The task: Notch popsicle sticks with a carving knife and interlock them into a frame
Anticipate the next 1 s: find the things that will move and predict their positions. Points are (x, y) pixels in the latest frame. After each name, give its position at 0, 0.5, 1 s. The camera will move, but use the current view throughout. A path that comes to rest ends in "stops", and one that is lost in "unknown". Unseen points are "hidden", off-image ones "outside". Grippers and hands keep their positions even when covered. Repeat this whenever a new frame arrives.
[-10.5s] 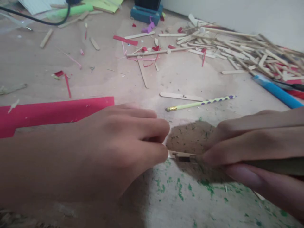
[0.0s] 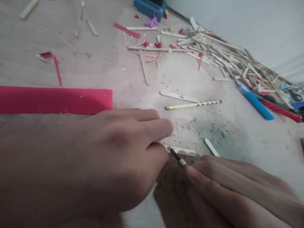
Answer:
notched wooden popsicle stick: hidden (183, 150) (181, 144)

